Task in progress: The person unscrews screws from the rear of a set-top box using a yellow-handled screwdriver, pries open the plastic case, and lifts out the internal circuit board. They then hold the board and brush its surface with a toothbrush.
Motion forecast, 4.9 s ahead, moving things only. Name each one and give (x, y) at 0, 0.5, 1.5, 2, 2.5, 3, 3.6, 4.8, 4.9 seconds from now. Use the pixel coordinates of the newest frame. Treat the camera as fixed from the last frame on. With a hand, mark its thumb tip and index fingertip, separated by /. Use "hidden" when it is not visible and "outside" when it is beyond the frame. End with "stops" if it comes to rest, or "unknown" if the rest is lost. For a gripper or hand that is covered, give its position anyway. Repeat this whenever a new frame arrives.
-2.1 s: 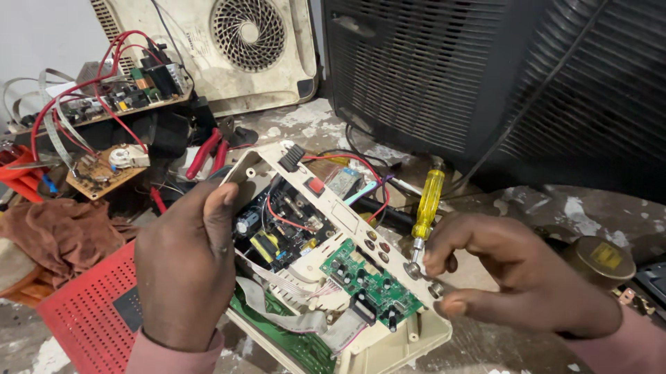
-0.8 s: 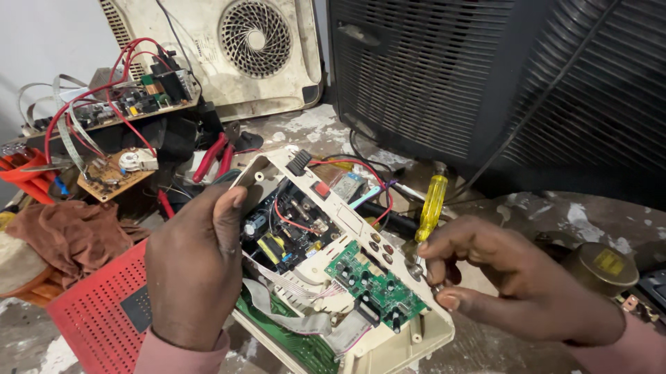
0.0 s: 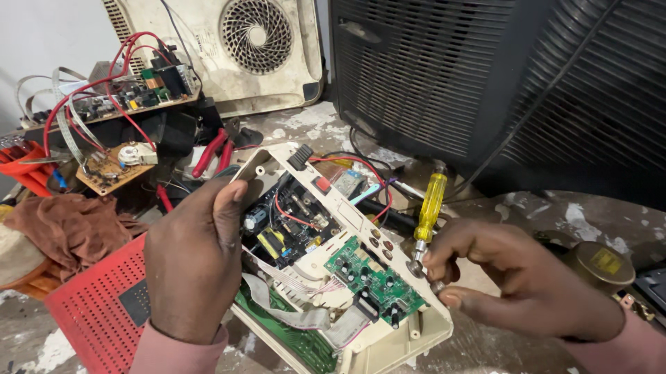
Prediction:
flat metal washer: hidden hidden hidden (436, 288) (431, 284) (433, 285) (429, 284) (439, 272) (454, 262)
right hand: (444, 299)/(428, 267) (456, 303)/(443, 275) (457, 301)/(452, 278) (437, 276)/(417, 249) (431, 278)/(411, 258) (429, 280)/(411, 260) (429, 289)/(419, 269) (447, 286)/(459, 270) (459, 279)/(471, 264)

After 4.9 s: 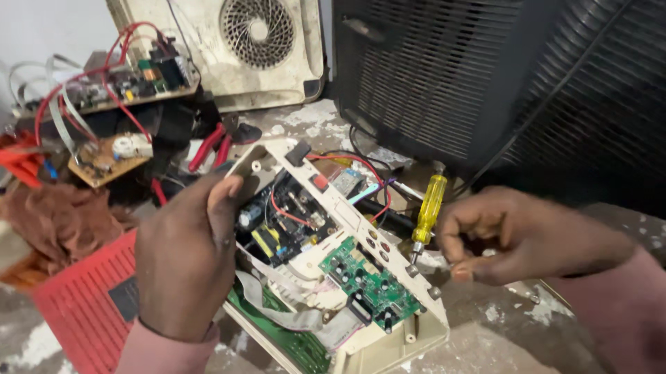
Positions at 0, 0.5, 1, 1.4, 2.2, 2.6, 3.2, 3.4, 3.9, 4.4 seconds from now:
cream plastic set-top box case: (316, 263) (315, 260) (318, 262) (318, 263) (308, 266) (310, 266) (320, 257) (322, 218) (329, 218) (333, 219)
green circuit board with connectors: (369, 283) (364, 285) (368, 284) (370, 282) (361, 260) (360, 262) (371, 257) (384, 234) (382, 237) (379, 245)
flat metal washer: (451, 265) (498, 310) (512, 331) stops
left hand: (230, 181)/(232, 175) (225, 175)/(226, 178) (224, 178)/(230, 181) (229, 177)/(233, 175) (234, 176)/(232, 189) (234, 176)/(234, 184) (280, 199)/(230, 151) (370, 265)/(330, 200) (376, 276)/(340, 213) (372, 281)/(338, 210)
right hand: (455, 282)/(467, 268) (510, 318)/(498, 303) (596, 268)/(593, 245) (567, 294)/(579, 270) (433, 276)/(427, 252) (417, 279)/(404, 243) (395, 238)/(376, 212) (418, 214)/(394, 199) (411, 216)/(390, 199) (417, 207)/(395, 199)

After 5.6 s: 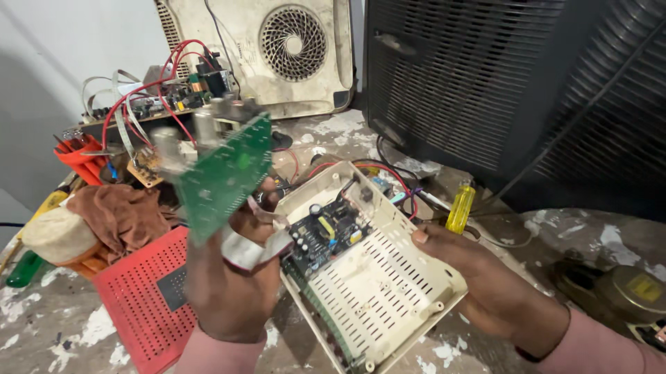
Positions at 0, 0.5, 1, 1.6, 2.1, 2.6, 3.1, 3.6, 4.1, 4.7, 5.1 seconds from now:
cream plastic set-top box case: (359, 268) (349, 279) (340, 284) (336, 280) stops
green circuit board with connectors: (226, 177) (223, 166) (293, 169) (247, 167) (287, 181) (354, 226) (350, 238) (359, 256) (360, 240) (351, 252) (351, 251)
purple and teal toothbrush: (404, 195) (404, 195) (404, 195) (404, 195) (374, 212) (387, 170) (392, 168) (440, 146) (373, 171) (342, 202) (354, 162)
yellow-handled screwdriver: (461, 209) (461, 209) (461, 209) (447, 215) (399, 228) stops
left hand: (211, 219)/(235, 176) (213, 213)/(239, 169) (298, 206)/(258, 170) (259, 199)/(228, 176) (295, 216)/(226, 170) (341, 263)/(320, 179) (335, 269)/(324, 192) (342, 283)/(336, 206) (354, 296)/(333, 194) (349, 295)/(341, 207) (340, 286)/(344, 197)
right hand: (420, 237)/(395, 238) (393, 283)/(392, 285) (385, 285)/(391, 281) (412, 285)/(414, 280) (380, 225)/(373, 207) (391, 181)/(387, 183) (437, 177)/(420, 167) (408, 200)/(411, 219) (379, 238)/(366, 228) (367, 245)/(364, 229) (364, 244)/(369, 206)

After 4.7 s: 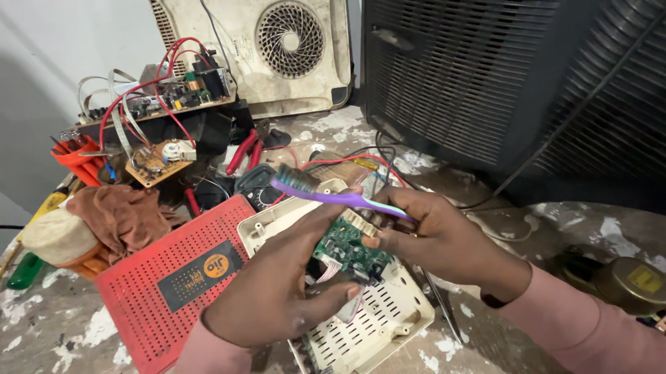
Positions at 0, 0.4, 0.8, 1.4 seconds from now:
green circuit board with connectors: (354, 249) (353, 248) (347, 251) (319, 208)
purple and teal toothbrush: (343, 198) (355, 158) (345, 157) (366, 226)
left hand: (353, 292)/(343, 204) (343, 284)/(345, 194) (340, 283)/(343, 186) (330, 240)/(285, 163)
right hand: (369, 242)/(366, 225) (366, 240)/(370, 202) (367, 235)/(372, 190) (408, 216)/(424, 224)

